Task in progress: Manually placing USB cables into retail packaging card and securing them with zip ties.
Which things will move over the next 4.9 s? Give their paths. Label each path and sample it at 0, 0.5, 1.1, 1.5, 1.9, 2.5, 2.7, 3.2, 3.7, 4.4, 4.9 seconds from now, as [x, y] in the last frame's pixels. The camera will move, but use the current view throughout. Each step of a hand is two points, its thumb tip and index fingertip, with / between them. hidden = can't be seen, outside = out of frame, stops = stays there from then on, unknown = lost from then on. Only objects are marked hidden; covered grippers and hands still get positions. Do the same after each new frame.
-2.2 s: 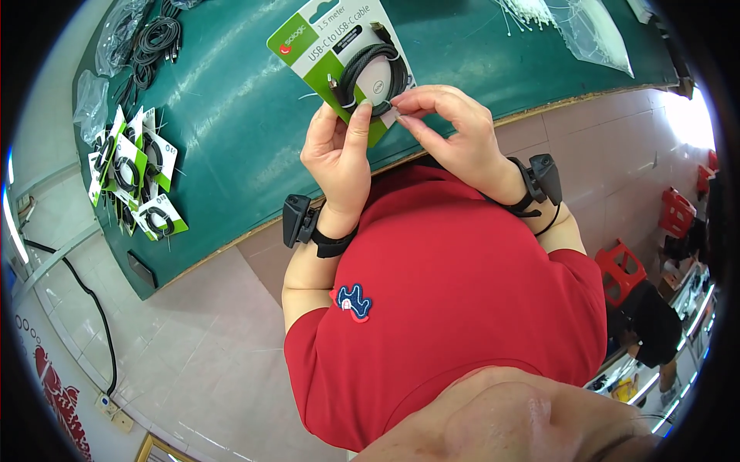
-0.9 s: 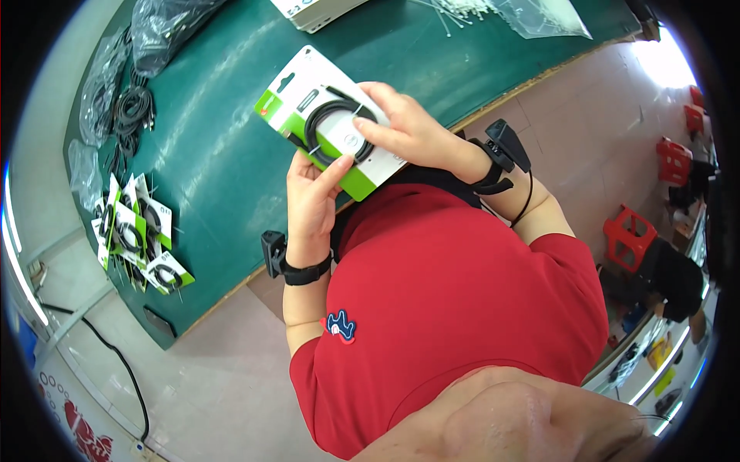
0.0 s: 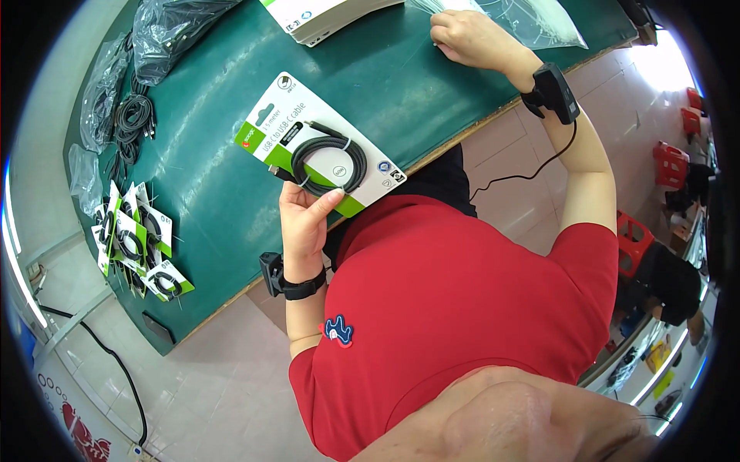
green and white card with black cable attached: [319, 148] [336, 218] [385, 250] [387, 255] [388, 255] [355, 245] [278, 165] [281, 142] [289, 142] [384, 215] [384, 231]
white zip tie: hidden [372, 62] [347, 131] [351, 140] [350, 155] [348, 156] [353, 161] [366, 174] hidden hidden hidden
left hand: [338, 195]/[316, 161] [348, 207]/[338, 194] [356, 238]/[361, 235] [360, 239]/[365, 242] [362, 239]/[369, 240] [359, 230]/[353, 219] [308, 183]/[288, 164] [297, 170]/[282, 152] [318, 175]/[292, 150] [349, 211]/[348, 209] [351, 224]/[352, 225]
right hand: [444, 43]/[444, 37] [391, 34]/[379, 31] [336, 85]/[338, 90] [335, 98]/[339, 103] [336, 129]/[339, 128] [339, 143]/[340, 138] [345, 133]/[345, 133] [354, 123]/[350, 117] [332, 166]/[324, 161] [376, 207]/[355, 193] [381, 231]/[356, 208]

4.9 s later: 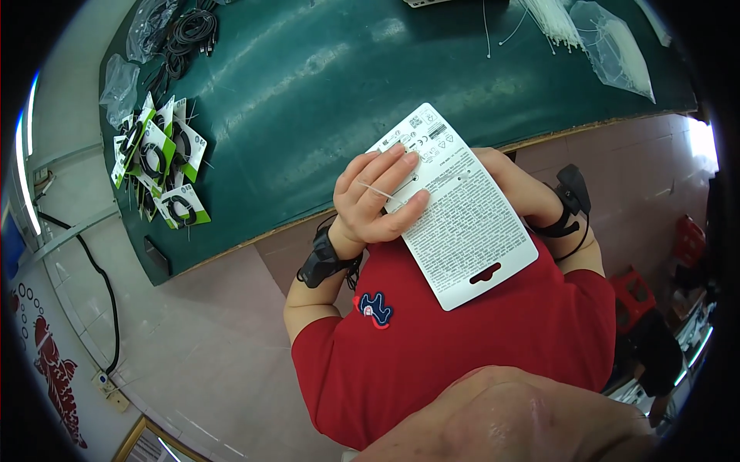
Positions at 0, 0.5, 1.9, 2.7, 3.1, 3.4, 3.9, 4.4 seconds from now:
green and white card with black cable attached: [451, 206] [380, 97] [391, 102] [392, 104] [391, 104] [390, 103] hidden hidden
white zip tie: hidden [432, 151] [430, 129] [425, 124] [422, 121] [424, 121] [426, 124] [427, 126]
left hand: [416, 190]/[422, 191] [398, 137]/[382, 115] [407, 125]/[394, 110] [400, 121]/[394, 109] stops
right hand: [450, 205]/[428, 175] [441, 164]/[438, 157] [449, 151]/[446, 146] unknown

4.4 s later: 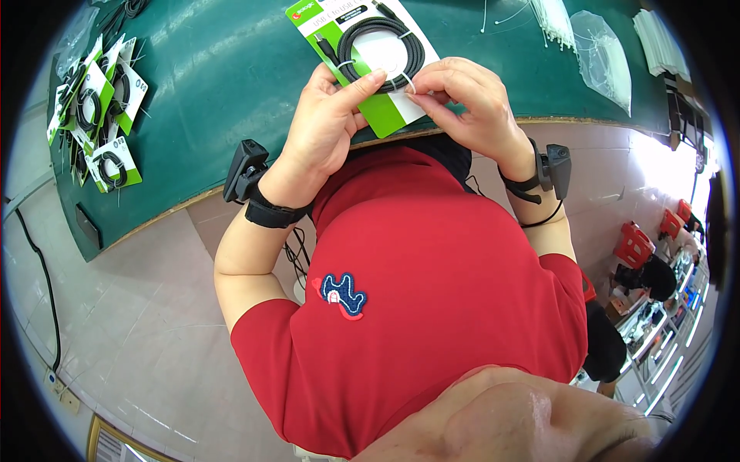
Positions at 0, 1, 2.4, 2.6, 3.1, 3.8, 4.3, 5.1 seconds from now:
green and white card with black cable attached: hidden [358, 44] [345, 48] [352, 49] [240, 38] [80, 110] [105, 106] [105, 106]
white zip tie: [409, 82] [374, 75] [369, 79] [366, 83] hidden hidden hidden hidden
green and white packaging card: hidden hidden hidden hidden hidden outside [399, 29] [378, 65]
right hand: [418, 93]/[419, 89] [412, 90]/[399, 64] [421, 88]/[436, 89] [414, 94]/[425, 89] [473, 25]/[480, 21] outside [444, 45]/[424, 25] [439, 63]/[436, 50]

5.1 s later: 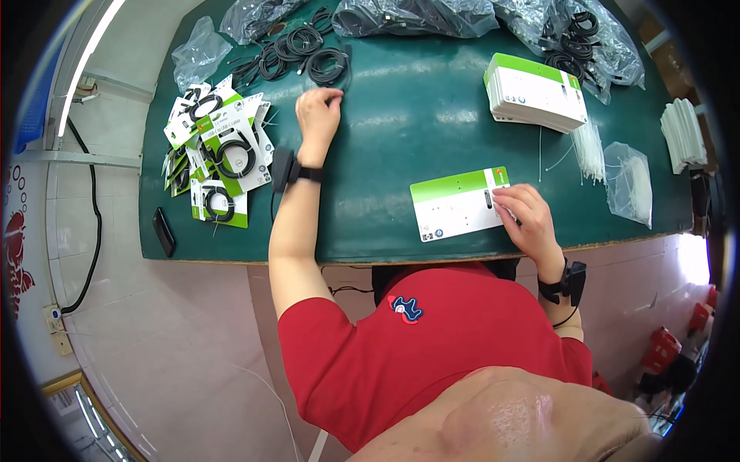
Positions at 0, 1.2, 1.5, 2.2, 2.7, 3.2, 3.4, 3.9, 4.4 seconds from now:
coiled black USB cable: [328, 69] [363, 113] [332, 117] [359, 108] [370, 135] [385, 182] [415, 184] [457, 185] [513, 184]
coiled black USB cable: [331, 61] [391, 117] [373, 122] [402, 118] [408, 108] [426, 95] stops
left hand: [337, 98]/[336, 95] [385, 129]/[373, 123] [346, 106]/[351, 108] [373, 99]/[370, 111] [389, 140]/[385, 148] [419, 180]/[419, 169] [444, 197]/[445, 187] [478, 210]/[473, 202] [496, 215]/[491, 200]
right hand: [501, 207]/[501, 199] [473, 214]/[472, 210] [483, 213]/[483, 210] [475, 191]/[475, 181] [401, 131]/[402, 112] [432, 180]/[422, 169] [462, 186]/[452, 179] [489, 200]/[483, 191] [538, 182]/[536, 187]

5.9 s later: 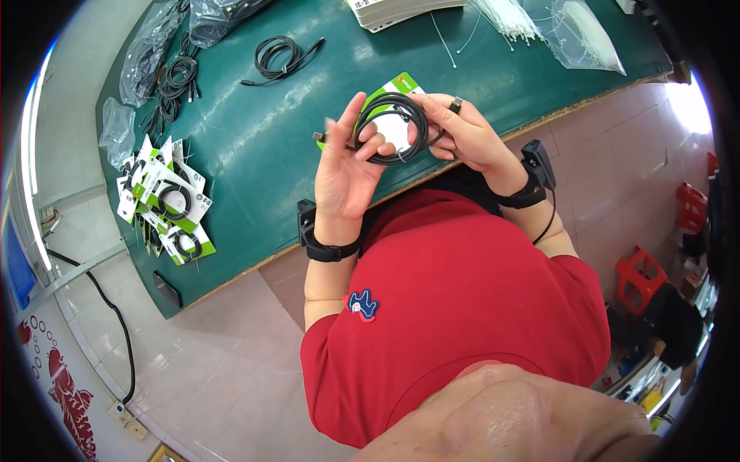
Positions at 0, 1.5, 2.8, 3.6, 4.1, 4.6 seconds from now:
coiled black USB cable: [391, 128] [384, 140] [388, 135] [399, 151] [390, 135] [393, 139]
left hand: [322, 120]/[357, 99] [359, 120]/[369, 108] [347, 115]/[366, 108] [343, 121]/[382, 112] [366, 117]/[381, 98] [346, 117]/[373, 109]
right hand: [429, 99]/[400, 105] [389, 114]/[370, 102] [396, 111]/[384, 101] [409, 127]/[388, 113] [399, 111]/[382, 96] [395, 108]/[378, 102]

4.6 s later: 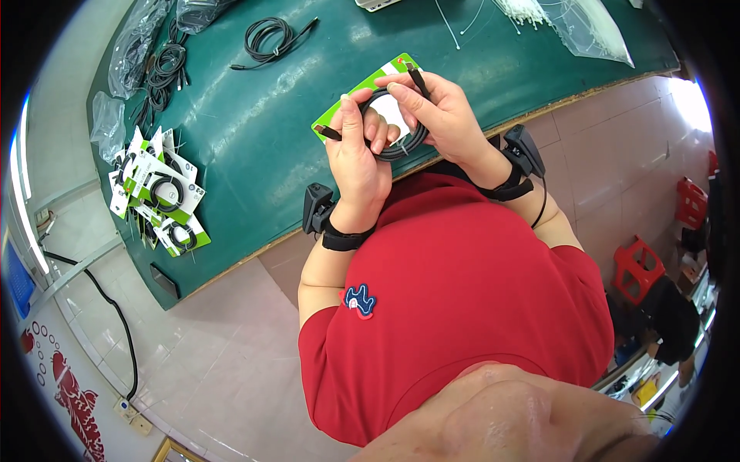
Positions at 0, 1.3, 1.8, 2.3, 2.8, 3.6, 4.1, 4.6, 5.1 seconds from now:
green and white packaging card: [375, 107] [375, 107] [375, 107] [375, 107] [375, 107] [375, 107] [375, 107] [375, 107] [392, 149]
coiled black USB cable: [393, 124] [399, 135] [399, 132] [365, 124] [375, 137] [378, 144] [404, 164] [416, 69] [382, 138]
left hand: [343, 100]/[372, 92] [373, 119]/[378, 100] [373, 111]/[378, 99] [328, 108]/[340, 98] [340, 115]/[353, 107] [347, 110]/[363, 107] [407, 127]/[420, 132] [380, 129]/[371, 105] [398, 190]/[401, 182]
right hand: [396, 90]/[378, 84] [394, 110]/[382, 104] [398, 97]/[384, 97] [410, 79]/[403, 105] [390, 97]/[398, 118] [420, 156]/[399, 137] [446, 178]/[446, 169] [444, 114]/[450, 103] [403, 157]/[402, 151]

